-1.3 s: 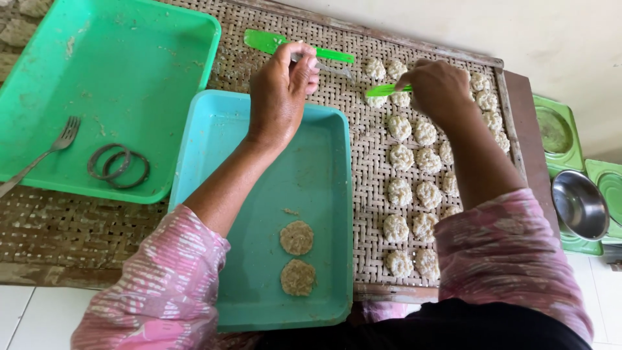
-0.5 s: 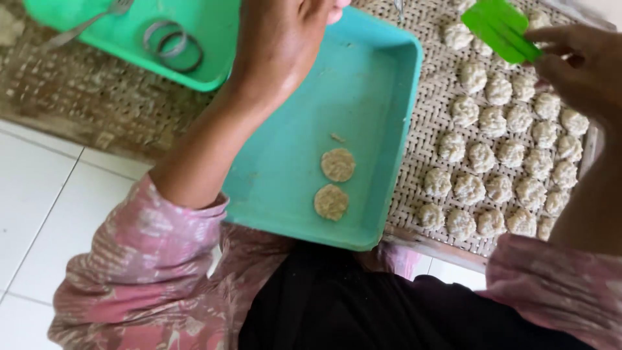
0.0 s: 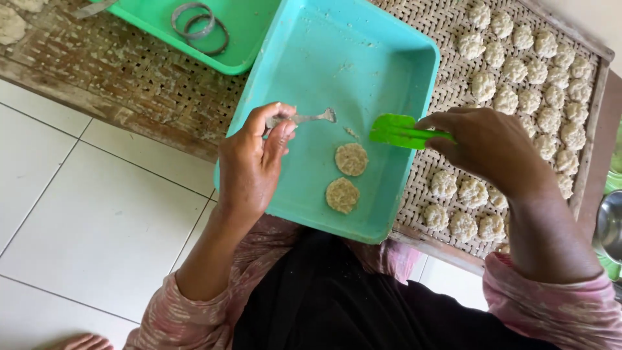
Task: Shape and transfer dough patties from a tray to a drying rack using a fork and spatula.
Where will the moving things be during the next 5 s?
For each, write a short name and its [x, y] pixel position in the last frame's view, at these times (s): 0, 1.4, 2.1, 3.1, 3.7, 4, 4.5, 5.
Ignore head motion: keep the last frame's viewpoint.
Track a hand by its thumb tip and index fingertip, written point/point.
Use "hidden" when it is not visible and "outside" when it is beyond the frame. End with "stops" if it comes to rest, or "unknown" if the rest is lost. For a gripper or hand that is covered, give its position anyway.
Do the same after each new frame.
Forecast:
small metal fork: [301, 119] [317, 161] [298, 153] [301, 163] [301, 164] [306, 158] [341, 160] [303, 151]
green plastic spatula: [437, 137] [417, 160] [403, 149] [427, 167] [425, 166] [422, 164] [425, 164] [426, 151]
left hand: [290, 126]/[286, 113] [301, 171]/[298, 153] [281, 162]/[277, 149] [285, 172]/[281, 158] [277, 170]/[281, 160] [284, 165]/[288, 150] [330, 166]/[327, 152] [285, 165]/[279, 149]
right hand: [428, 140]/[420, 126] [416, 158]/[403, 147] [403, 146]/[391, 135] [427, 164]/[416, 156] [429, 168]/[422, 164] [430, 170]/[419, 163] [435, 172]/[423, 161] [437, 146]/[420, 137]

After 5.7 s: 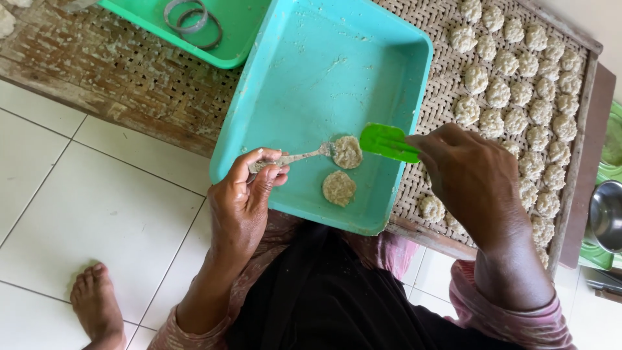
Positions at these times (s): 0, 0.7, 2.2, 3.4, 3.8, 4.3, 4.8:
small metal fork: [291, 158] [293, 157] [279, 152] [280, 154] [280, 155] [284, 158] [284, 153]
green plastic spatula: [419, 150] [410, 151] [390, 156] [402, 118] [413, 121] [434, 112] [436, 135]
left hand: [277, 170]/[272, 156] [279, 168]/[274, 152] [265, 163]/[258, 150] [259, 165]/[257, 154] [264, 166]/[260, 153] [268, 169]/[264, 156] [271, 166]/[266, 149]
right hand: [418, 150]/[411, 139] [415, 150]/[401, 141] [398, 156]/[381, 147] [413, 121]/[380, 119] [411, 120]/[391, 125] [425, 118]/[413, 105] [420, 145]/[416, 131]

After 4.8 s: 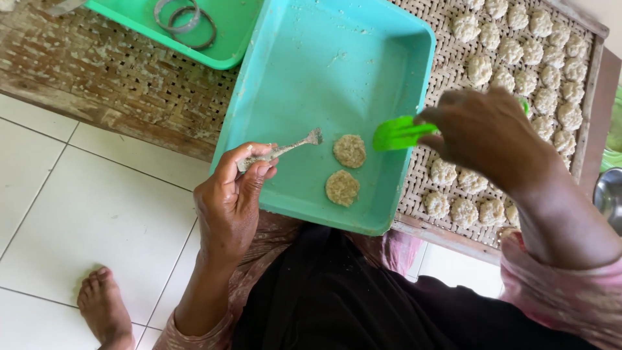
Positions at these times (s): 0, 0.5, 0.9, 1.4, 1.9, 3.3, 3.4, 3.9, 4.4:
small metal fork: [281, 151] [290, 148] [290, 150] [312, 130] [560, 40] [547, 31] [545, 29] [536, 32] [517, 48]
green plastic spatula: [437, 124] [403, 181] [385, 161] [517, 136] [540, 94] [552, 74] [556, 76] [570, 82] [534, 97]
round dough patty: [349, 151] [349, 151] [336, 134] [467, 92] [494, 69] [485, 78] [475, 84] stops
left hand: [268, 164]/[263, 148] [280, 166]/[273, 148] [278, 163]/[279, 152] [282, 149]/[278, 130] [555, 24]/[558, 12] [551, 14]/[547, 7] [551, 10]/[549, 2] [540, 18]/[543, 11] [517, 30]/[516, 28]
right hand: [421, 136]/[417, 121] [411, 197]/[407, 174] [382, 172]/[382, 158] [503, 141]/[502, 113] [530, 99]/[530, 82] [567, 75]/[555, 68] [570, 71]/[557, 70] [584, 95]/[573, 79] [538, 101]/[530, 101]

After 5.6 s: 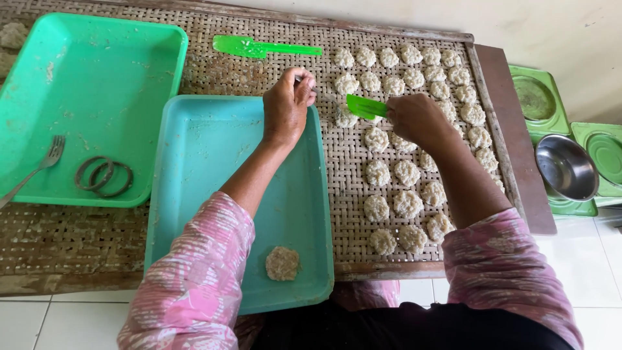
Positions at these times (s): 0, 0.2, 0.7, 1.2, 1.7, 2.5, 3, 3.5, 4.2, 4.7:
small metal fork: [321, 91] [319, 89] [318, 85] [313, 82] [310, 82] [313, 83] [311, 83] [310, 84] [313, 91] [314, 90]
green plastic spatula: [391, 111] [390, 107] [390, 113] [386, 114] [382, 109] [390, 109] [385, 112] [408, 103] [422, 101] [424, 113]
left hand: [308, 78]/[309, 78] [309, 79]/[311, 78] [311, 75]/[308, 72] [307, 72]/[303, 68] [302, 68]/[298, 62] [306, 71]/[302, 66] [305, 71]/[303, 68] [305, 74]/[302, 71] stops
right hand: [392, 113]/[395, 118] [390, 109]/[393, 118] [391, 112]/[395, 123] [387, 111]/[389, 120] [387, 109]/[394, 120] [396, 105]/[397, 115] [397, 103]/[395, 111] [419, 97]/[413, 101] [429, 94]/[419, 90] [426, 102]/[418, 98]

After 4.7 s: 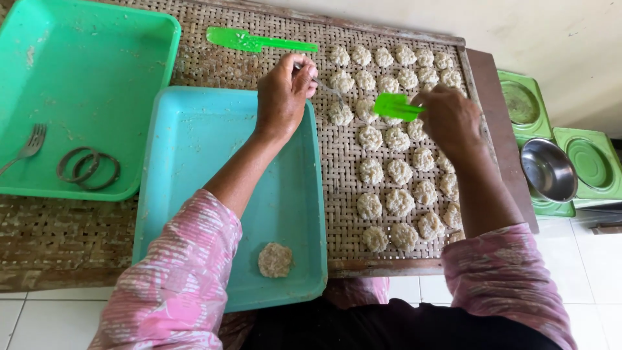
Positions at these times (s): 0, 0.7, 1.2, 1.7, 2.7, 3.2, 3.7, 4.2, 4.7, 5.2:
small metal fork: [321, 84] [181, 201] [168, 269] [162, 275] [180, 276] [179, 276] [169, 278] [174, 283] stops
green plastic spatula: [423, 113] [329, 173] [272, 190] [271, 210] [313, 212] [310, 224] [303, 241] [319, 205] [271, 200] [306, 185]
left hand: [314, 70]/[311, 66] [166, 200]/[167, 190] [155, 278]/[154, 264] [138, 287]/[145, 273] [159, 288]/[162, 275] [158, 287]/[160, 274] [144, 293]/[148, 276] [154, 295]/[157, 280] [158, 297]/[163, 282] [157, 299]/[159, 284]
right hand: [426, 103]/[418, 98] [335, 171]/[319, 170] [278, 182]/[262, 194] [290, 212]/[259, 231] [329, 204]/[308, 203] [330, 220]/[301, 215] [318, 244]/[305, 239] [322, 202]/[304, 200] [272, 192]/[258, 201] [311, 172]/[289, 179]

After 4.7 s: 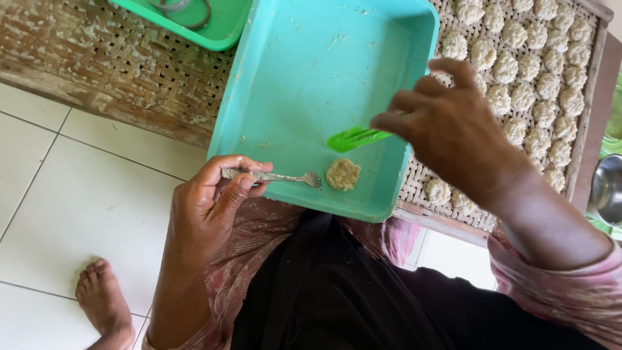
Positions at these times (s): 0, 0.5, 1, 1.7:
small metal fork: [272, 176] [270, 176] [266, 178] [354, 96]
green plastic spatula: [394, 127] [417, 127] [398, 158] [547, 112]
round dough patty: [342, 174] [342, 174] [334, 173] [483, 78]
left hand: [252, 180]/[253, 165] [251, 181]/[251, 166] [249, 189]/[245, 171] [314, 103]/[318, 78]
right hand: [399, 119]/[377, 122] [431, 114]/[402, 112] [411, 155]/[382, 153] [548, 115]/[533, 96]

